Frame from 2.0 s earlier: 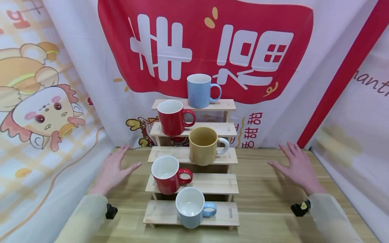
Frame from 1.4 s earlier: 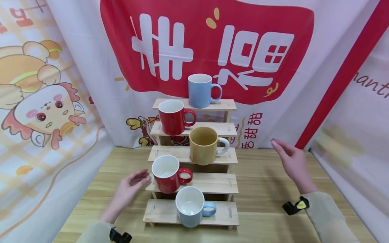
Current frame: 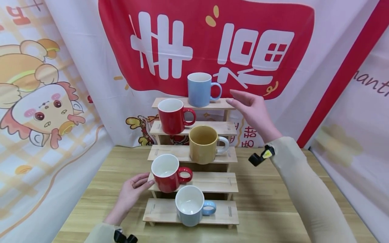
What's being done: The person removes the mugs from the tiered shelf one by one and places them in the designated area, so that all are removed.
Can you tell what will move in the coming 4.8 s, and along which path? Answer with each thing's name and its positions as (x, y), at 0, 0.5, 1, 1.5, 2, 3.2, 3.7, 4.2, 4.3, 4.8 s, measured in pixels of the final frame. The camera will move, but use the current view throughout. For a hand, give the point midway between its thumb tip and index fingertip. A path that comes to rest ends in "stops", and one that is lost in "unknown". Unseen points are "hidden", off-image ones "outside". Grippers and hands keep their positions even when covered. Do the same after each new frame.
light blue mug: (199, 89) (199, 89) (199, 89) (200, 89) (200, 89) (210, 88) (226, 88) (243, 90) (247, 91) (267, 99)
right hand: (226, 94) (220, 83) (217, 82) (211, 84) (210, 85) (222, 84) (238, 85) (256, 89) (261, 90) (281, 98)

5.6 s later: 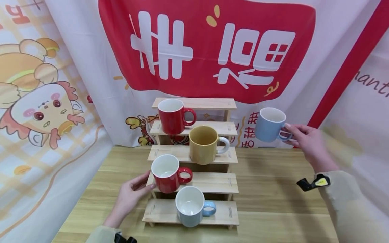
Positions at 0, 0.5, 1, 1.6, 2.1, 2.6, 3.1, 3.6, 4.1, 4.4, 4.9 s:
light blue mug: (270, 125) (262, 141) (257, 150) (253, 154) (252, 156) (252, 156) (256, 152) stops
right hand: (282, 126) (271, 142) (262, 152) (256, 155) (254, 159) (253, 161) (259, 155) (262, 135) (244, 121) (228, 115) (207, 108)

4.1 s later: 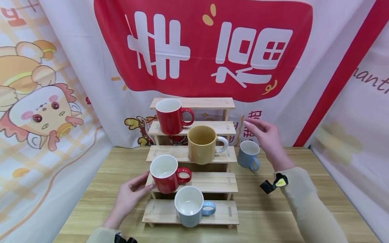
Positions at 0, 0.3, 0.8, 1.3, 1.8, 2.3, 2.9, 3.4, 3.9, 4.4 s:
red mug: (170, 116) (170, 116) (170, 116) (170, 116) (169, 117) (170, 117) (168, 115) (175, 104) (196, 97) (215, 95)
right hand: (243, 120) (226, 114) (205, 107) (191, 107) (180, 109) (180, 111) (180, 110) (188, 100) (209, 94) (227, 92)

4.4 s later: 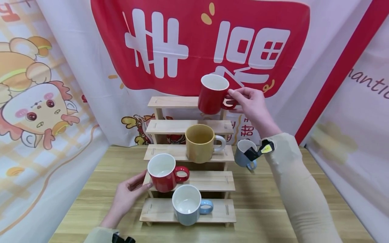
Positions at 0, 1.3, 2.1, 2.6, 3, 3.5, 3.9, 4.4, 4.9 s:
red mug: (213, 94) (266, 111) (274, 129) (275, 139) (272, 146) (267, 150) (266, 151) stops
right hand: (225, 91) (280, 110) (285, 132) (283, 142) (279, 148) (274, 151) (272, 152) (269, 156) (268, 157)

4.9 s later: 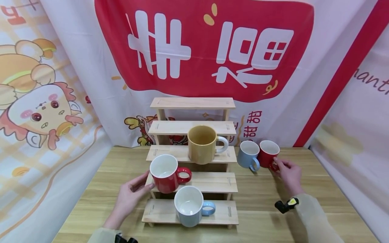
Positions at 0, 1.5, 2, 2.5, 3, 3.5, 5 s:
yellow mug with white handle: (202, 144) (202, 144) (202, 144) (202, 144) (202, 144) (203, 144) (217, 144)
right hand: (271, 158) (259, 131) (234, 132) (218, 138) (214, 138) (215, 139) (230, 143)

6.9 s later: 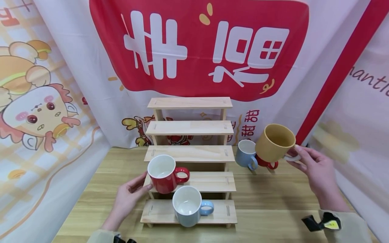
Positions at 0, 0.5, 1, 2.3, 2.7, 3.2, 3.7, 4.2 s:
yellow mug with white handle: (275, 143) (290, 142) (302, 142) (288, 152) stops
right hand: (289, 148) (303, 149) (313, 148) (294, 155) (292, 156) (291, 156) (291, 157) (300, 157)

